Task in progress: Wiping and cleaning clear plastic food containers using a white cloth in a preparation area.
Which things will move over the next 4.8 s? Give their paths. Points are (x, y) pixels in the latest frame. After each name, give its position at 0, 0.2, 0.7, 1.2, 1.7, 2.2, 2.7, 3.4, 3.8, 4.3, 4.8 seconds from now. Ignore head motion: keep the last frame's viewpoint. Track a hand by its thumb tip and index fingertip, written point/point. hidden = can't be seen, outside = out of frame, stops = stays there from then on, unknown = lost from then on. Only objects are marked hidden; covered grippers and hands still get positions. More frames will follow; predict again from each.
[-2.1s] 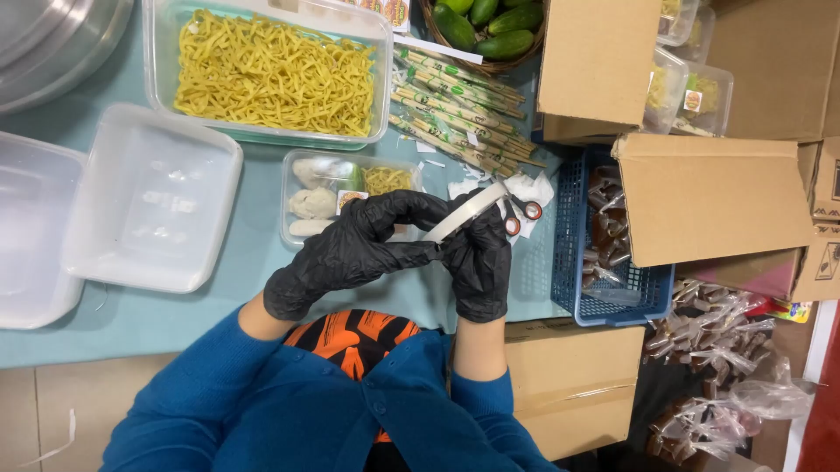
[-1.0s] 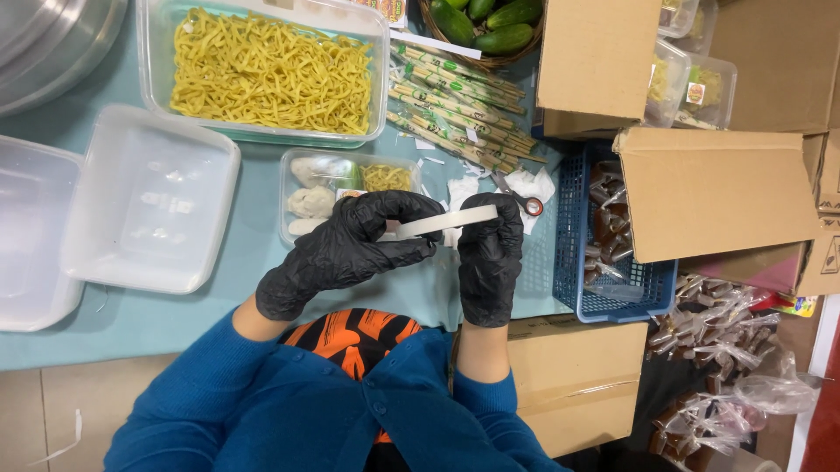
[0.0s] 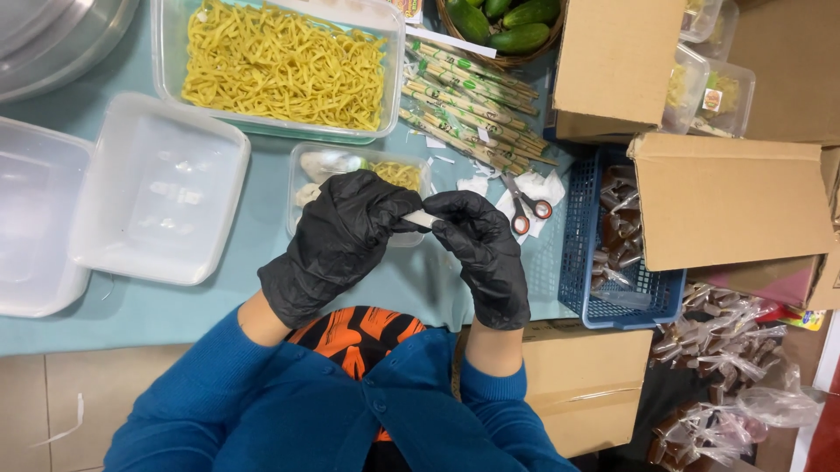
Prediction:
roll of clear adhesive tape: (402, 216) (398, 214) (403, 217) (405, 216) (410, 217) (412, 216) (410, 208) (407, 197) stops
left hand: (412, 234)/(420, 199) (404, 235)/(416, 200) (420, 230)/(413, 186) (415, 232)/(411, 192) (399, 232)/(403, 204) (392, 227)/(396, 216) (413, 214)/(406, 196) (407, 210)/(402, 190) (396, 210)/(397, 193) (396, 197)/(396, 188) (396, 208)/(399, 197)
right hand: (432, 224)/(430, 206) (417, 220)/(415, 206) (411, 217)/(411, 218) (416, 214)/(419, 220) (432, 220)/(435, 209) (430, 222)/(436, 206) (421, 213)/(431, 203) (417, 205)/(426, 193) stops

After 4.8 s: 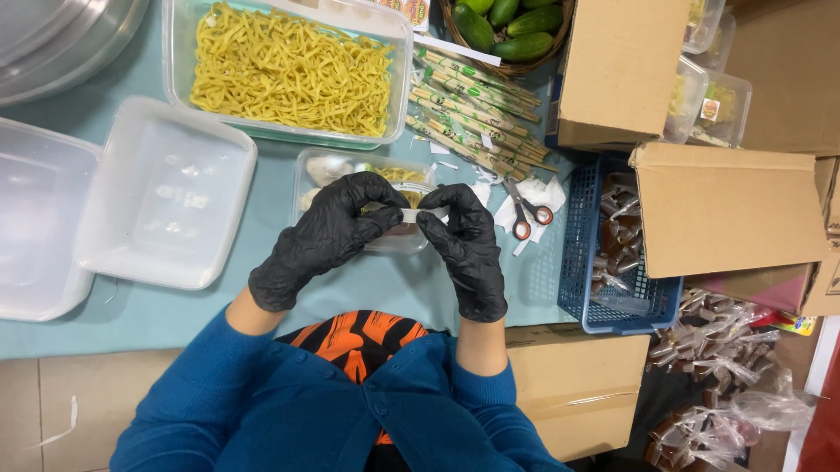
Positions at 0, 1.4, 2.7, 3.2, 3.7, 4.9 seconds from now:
roll of clear adhesive tape: (409, 207) (412, 210) (415, 210) (419, 202) (402, 177) (405, 181)
left hand: (402, 215)/(404, 205) (410, 227)/(408, 206) (413, 221)/(411, 205) (409, 228)/(410, 203) (419, 222)/(408, 197) (416, 231)/(411, 198)
right hand: (421, 214)/(430, 205) (425, 218)/(433, 208) (424, 213)/(431, 208) (435, 200)/(464, 166) (412, 212)/(417, 186) (433, 212)/(430, 202)

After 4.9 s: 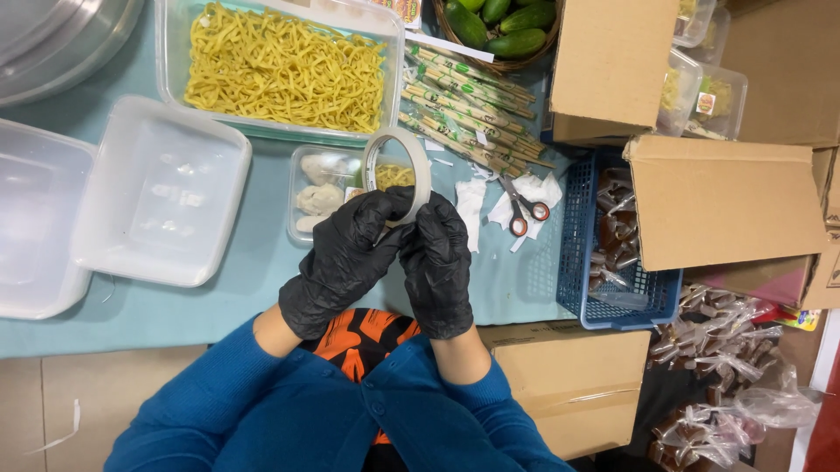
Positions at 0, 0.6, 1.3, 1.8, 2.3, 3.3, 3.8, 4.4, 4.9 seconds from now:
roll of clear adhesive tape: (396, 177) (397, 176) (396, 176) (396, 177) (397, 178) (403, 208) (423, 186) stops
left hand: (407, 225)/(402, 193) (407, 223)/(404, 188) (407, 224)/(407, 189) (408, 227)/(411, 193) (407, 226)/(407, 191) (386, 221)/(392, 202) (395, 199)/(374, 177) (390, 206)/(369, 180) (399, 214)/(382, 199)

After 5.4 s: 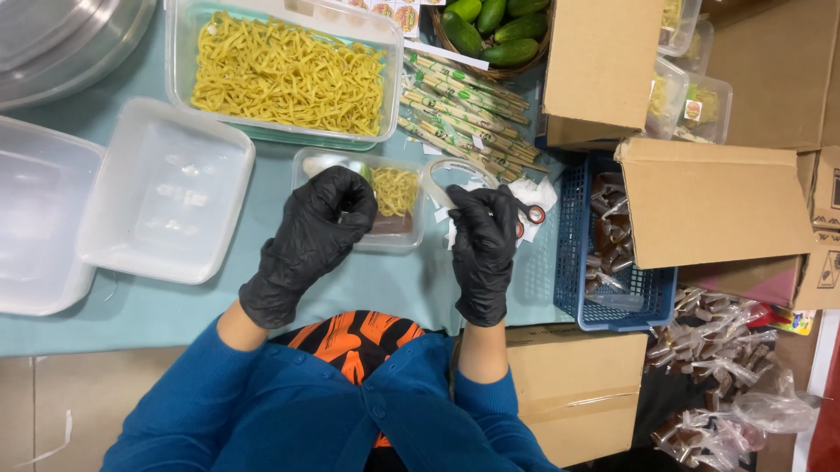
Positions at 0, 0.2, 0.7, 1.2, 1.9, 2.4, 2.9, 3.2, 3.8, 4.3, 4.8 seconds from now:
roll of clear adhesive tape: (461, 186) (462, 188) (440, 190) (437, 191) (433, 195) (450, 194) (438, 195) (446, 192) (374, 291) (400, 262) (444, 220)
left hand: (376, 206)/(371, 194) (382, 206)/(375, 172) (396, 202)/(386, 180) (408, 225)/(392, 192) (415, 211)/(391, 210) (415, 222)/(399, 192) (410, 202)/(390, 192) (397, 203)/(395, 186) (400, 189)/(349, 128) (388, 187)/(352, 133) (397, 214)/(398, 204)
right hand: (455, 204)/(452, 188) (463, 210)/(460, 196) (447, 209)/(443, 193) (442, 211)/(431, 193) (448, 209)/(445, 193) (446, 212)/(444, 198) (440, 211)/(438, 190) (437, 212)/(437, 196) (356, 260)/(362, 267) (411, 220)/(401, 229) (478, 207)/(470, 201)

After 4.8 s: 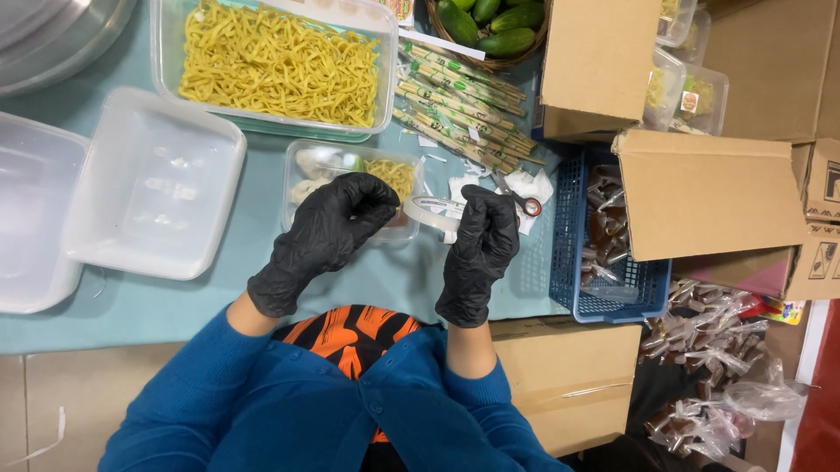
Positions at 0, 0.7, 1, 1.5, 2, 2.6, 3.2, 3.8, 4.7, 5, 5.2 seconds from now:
roll of clear adhesive tape: (441, 214) (442, 212) (443, 211) (442, 208) (440, 216) (431, 234) (385, 243) (430, 213) (416, 206) stops
left hand: (394, 208)/(394, 198) (405, 213)/(405, 200) (411, 215)/(405, 206) (415, 196)/(394, 207) (405, 221)/(396, 199) (405, 260)/(398, 241) (336, 224)/(333, 229) (326, 200)/(312, 196) (337, 185)/(315, 149) (335, 184)/(307, 139) (330, 184)/(297, 136)
right hand: (476, 200)/(468, 194) (471, 194)/(466, 188) (461, 195)/(456, 188) (450, 199)/(447, 189) (443, 200)/(445, 190) (433, 224)/(435, 208) (412, 286)/(402, 257) (441, 220)/(450, 203) (417, 217)/(423, 203) stops

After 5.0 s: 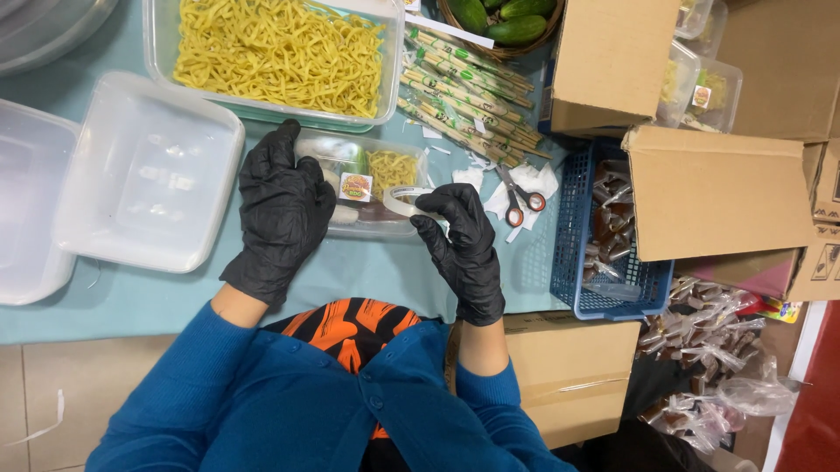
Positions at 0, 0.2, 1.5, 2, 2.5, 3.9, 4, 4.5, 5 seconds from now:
left hand: (337, 178)/(308, 131) (331, 177)/(297, 126) (344, 218)/(340, 191) (341, 224)/(345, 189) (346, 217)/(342, 186) (362, 236)/(365, 199) (360, 236)/(370, 200) (366, 245)/(364, 201) (351, 224)/(358, 181)
right hand: (417, 214)/(427, 199) (417, 215)/(424, 200) (415, 213)/(420, 198) (412, 213)/(420, 197) (436, 195)/(441, 188) (429, 192)/(437, 194) (426, 193)/(435, 195) (423, 193)/(435, 192) (432, 191)/(440, 187)

